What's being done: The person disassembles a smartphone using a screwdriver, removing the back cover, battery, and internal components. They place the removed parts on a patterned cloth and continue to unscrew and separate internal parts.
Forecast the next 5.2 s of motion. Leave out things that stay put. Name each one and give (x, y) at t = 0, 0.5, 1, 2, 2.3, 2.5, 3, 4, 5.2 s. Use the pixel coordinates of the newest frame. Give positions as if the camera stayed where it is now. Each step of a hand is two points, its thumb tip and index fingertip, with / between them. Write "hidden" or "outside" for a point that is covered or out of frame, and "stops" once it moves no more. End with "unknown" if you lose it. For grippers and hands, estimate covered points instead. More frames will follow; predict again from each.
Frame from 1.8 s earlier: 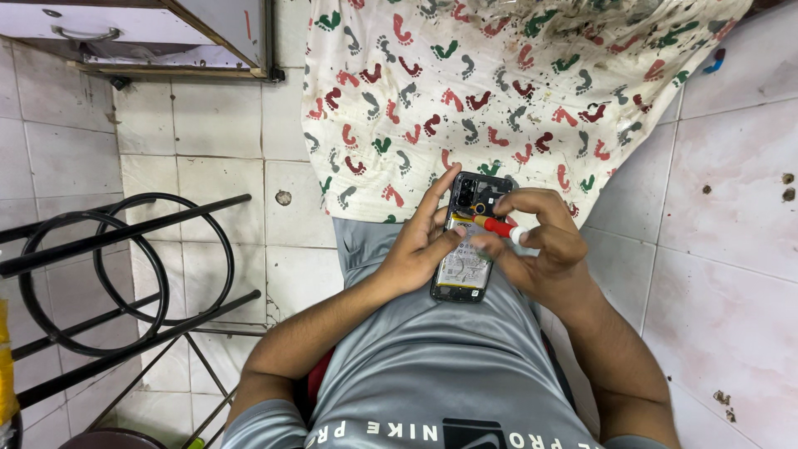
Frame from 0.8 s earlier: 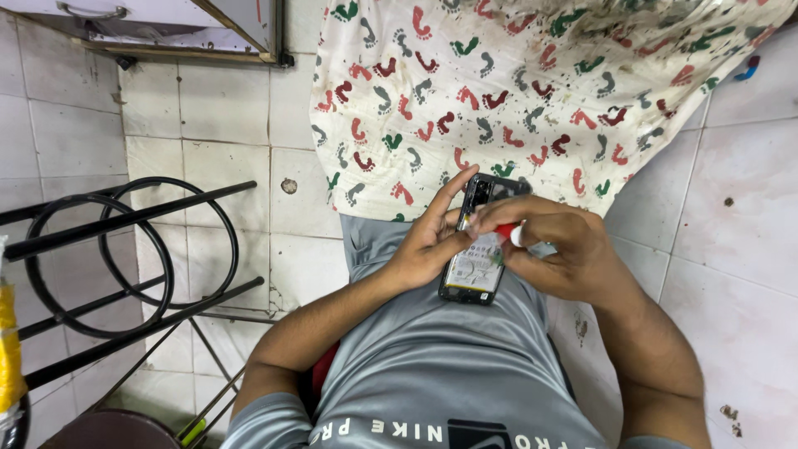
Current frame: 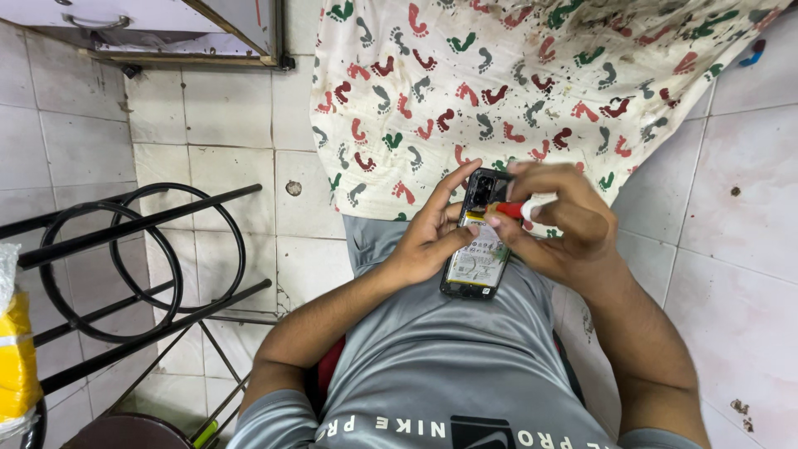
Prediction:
red and yellow screwdriver: (507, 210) (539, 180) (560, 188) (529, 225) (505, 241) (510, 233) (521, 229) (517, 212) (572, 224)
right hand: (492, 221)/(543, 211) (539, 185)/(598, 161) (561, 190)/(610, 172) (518, 233)/(562, 230) (501, 259)/(542, 265) (495, 242)/(547, 255) (511, 240)/(546, 244) (510, 239)/(555, 220) (560, 230)/(633, 233)

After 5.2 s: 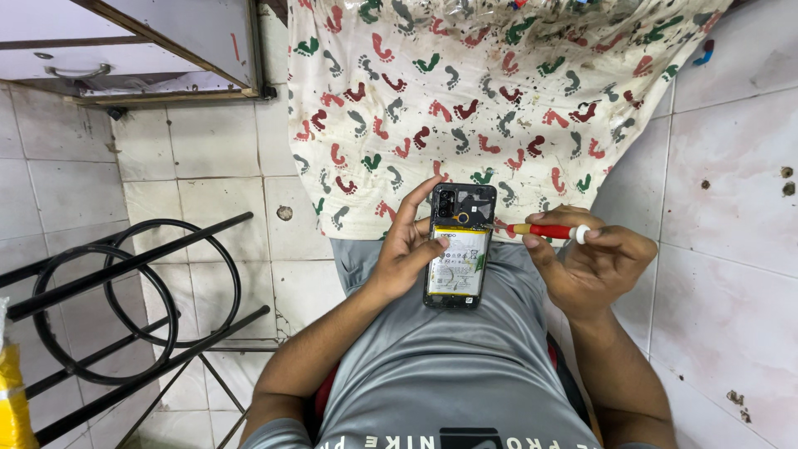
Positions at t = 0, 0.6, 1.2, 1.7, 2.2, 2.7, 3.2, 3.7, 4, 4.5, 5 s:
red and yellow screwdriver: (539, 231) (503, 259) (515, 240) (507, 229) (507, 226) (560, 201) (586, 187) (559, 200) (538, 221) (524, 218) (540, 240)
black plastic motherboard cover: (464, 205) (466, 207) (467, 208) (464, 205) (466, 204) (466, 205) (466, 206) (467, 208) (468, 209) (467, 210) (475, 217)
left hand: (445, 242)/(434, 178) (446, 243)/(437, 179) (446, 246)/(438, 183) (446, 241)/(437, 178) (448, 241)/(439, 178) (444, 240)/(435, 176) (446, 242)/(437, 178) (446, 245)/(437, 180) (446, 245)/(437, 180) (446, 246)/(437, 183) (450, 255)/(450, 190)
right hand: (529, 237)/(595, 235) (505, 280)/(531, 289) (499, 264)/(546, 260) (496, 257)/(541, 231) (498, 250)/(532, 228) (558, 210)/(605, 184) (582, 194)/(640, 180) (548, 208)/(613, 206) (527, 224)/(582, 235) (522, 234)/(559, 232) (528, 247)/(574, 257)

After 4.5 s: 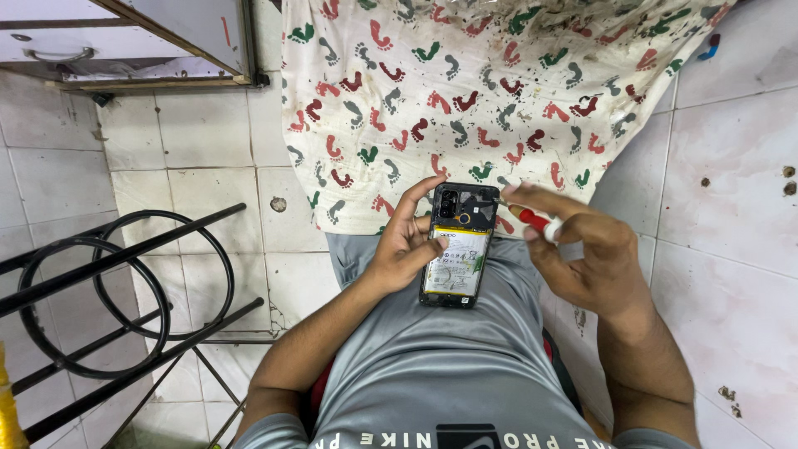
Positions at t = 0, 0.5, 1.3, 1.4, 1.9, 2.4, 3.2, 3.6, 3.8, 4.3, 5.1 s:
opened black smartphone: (459, 246) (464, 252) (460, 249) (459, 249) (458, 247) (458, 246) (458, 244) (458, 245) (460, 243) (458, 245) (454, 228)
red and yellow screwdriver: (526, 216) (542, 239) (535, 211) (534, 216) (529, 211) (524, 208) (544, 163) (535, 169) (553, 165) (519, 183) (555, 167)
black plastic motherboard cover: (466, 206) (475, 212) (469, 209) (469, 210) (467, 207) (467, 205) (468, 203) (467, 203) (468, 201) (468, 201) (483, 156)
left hand: (444, 242)/(436, 177) (449, 251)/(450, 185) (444, 247)/(440, 182) (444, 249)/(442, 179) (443, 244)/(439, 178) (445, 243)/(440, 176) (441, 241)/(438, 173) (445, 241)/(438, 173) (445, 241)/(438, 173) (446, 240)/(440, 174) (430, 233)/(452, 182)
right hand: (523, 233)/(563, 232) (529, 246)/(577, 257) (529, 232)/(588, 227) (526, 220)/(572, 234) (520, 217)/(567, 220) (524, 222)/(557, 209) (553, 163)/(588, 133) (540, 163)/(577, 135) (556, 155)/(595, 133) (475, 239)/(493, 179) (538, 167)/(545, 138)

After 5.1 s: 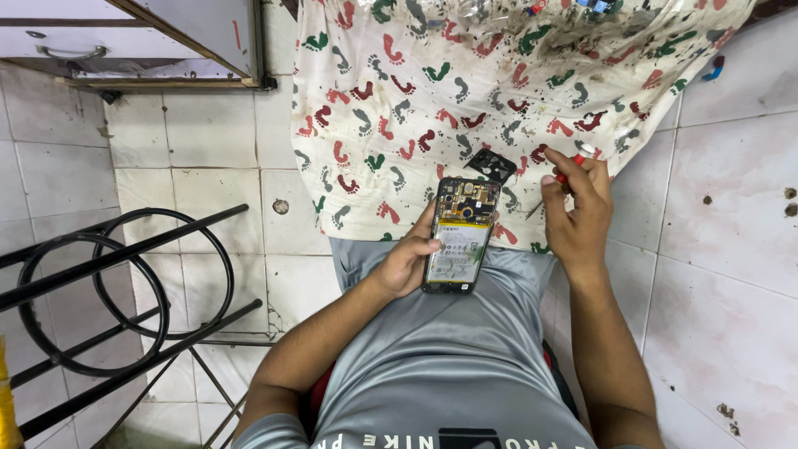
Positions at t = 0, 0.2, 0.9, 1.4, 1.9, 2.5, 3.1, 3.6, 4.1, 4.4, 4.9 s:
opened black smartphone: (460, 237) (454, 226) (446, 192) (442, 187) (442, 173) (438, 162) (446, 164) (440, 162) (434, 159) stops
red and yellow screwdriver: (560, 181) (565, 212) (482, 253) (467, 244) (473, 224) (474, 244) (494, 204) (506, 223) (502, 224) (487, 241) (482, 240)
left hand: (437, 241)/(459, 192) (427, 202)/(477, 194) (408, 173)/(464, 161) (403, 176)/(448, 159) (406, 156)/(455, 136) (396, 146)/(449, 135) (402, 149)/(458, 122) (394, 147)/(446, 114) (390, 147)/(439, 113) (391, 152)/(439, 121) (391, 154)/(436, 121)
right hand: (543, 180)/(550, 152) (553, 220)/(608, 201) (472, 262)/(525, 262) (463, 267)/(511, 247) (463, 234)/(516, 221) (466, 256)/(512, 259) (497, 213)/(540, 185) (506, 229)/(561, 212) (503, 229)/(556, 213) (483, 247)/(539, 246) (475, 261)/(534, 247)

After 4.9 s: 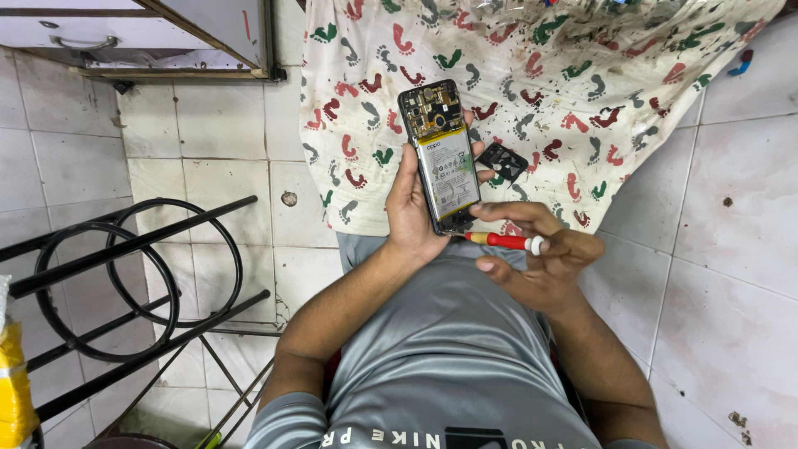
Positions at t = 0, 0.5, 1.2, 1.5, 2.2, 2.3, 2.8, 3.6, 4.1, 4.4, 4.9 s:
opened black smartphone: (443, 157) (450, 160) (449, 158) (454, 155) (461, 158) stops
red and yellow screwdriver: (494, 239) (498, 236) (490, 234) (504, 200) (502, 209) (498, 212) (539, 215) (529, 230) (526, 236) (506, 240) (513, 232)
left hand: (402, 147)/(449, 114) (407, 147)/(458, 116) (404, 146)/(458, 117) (409, 141)/(468, 113) (418, 151)/(476, 119) (418, 150)/(478, 120) (413, 139)/(471, 109) (410, 142)/(467, 111) (413, 143)/(468, 114) (413, 142)/(468, 118) (417, 144)/(472, 120)
right hand: (485, 260)/(548, 249) (492, 254)/(557, 240) (477, 259)/(540, 244) (507, 209)/(547, 181) (499, 205)/(546, 186) (494, 208)/(544, 188) (537, 211)/(600, 209) (511, 231)/(582, 229) (513, 237)/(580, 249) (491, 260)/(547, 251) (503, 246)/(562, 245)

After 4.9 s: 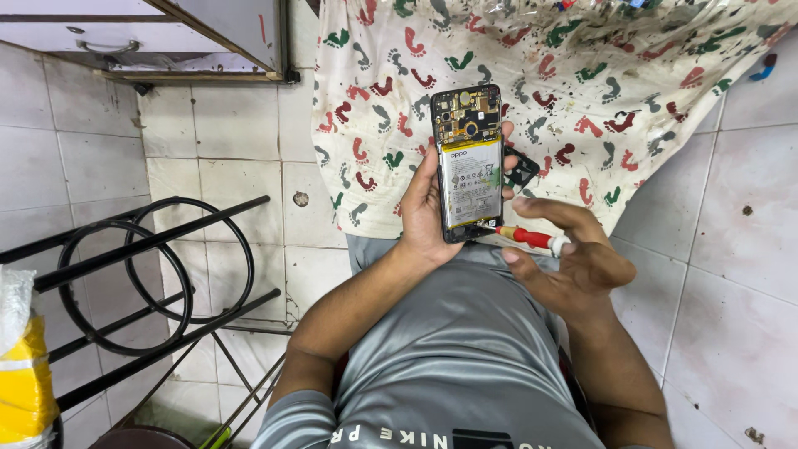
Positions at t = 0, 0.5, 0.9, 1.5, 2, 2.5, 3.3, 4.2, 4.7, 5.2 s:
opened black smartphone: (470, 163) (470, 162) (468, 162) (468, 162) (468, 159) (462, 158) (459, 161) (462, 162) (473, 167) (483, 201)
red and yellow screwdriver: (521, 236) (521, 231) (511, 240) (527, 228) (544, 197) (577, 227) (495, 215) hidden hidden hidden
left hand: (426, 146)/(483, 122) (428, 142)/(481, 118) (425, 143)/(482, 119) (425, 142)/(482, 120) (423, 140)/(484, 121) (418, 137)/(475, 109) (445, 153)/(437, 102) (480, 154)/(428, 105) (501, 176)/(443, 102) (477, 187)/(469, 130)
right hand: (511, 250)/(571, 251) (509, 247)/(582, 251) (515, 247)/(556, 251) (511, 238)/(583, 234) (551, 198)/(591, 182) (571, 224)/(649, 236) (486, 236)/(497, 198) (487, 232)/(493, 206) (486, 241)/(496, 201) (505, 217)/(514, 158)

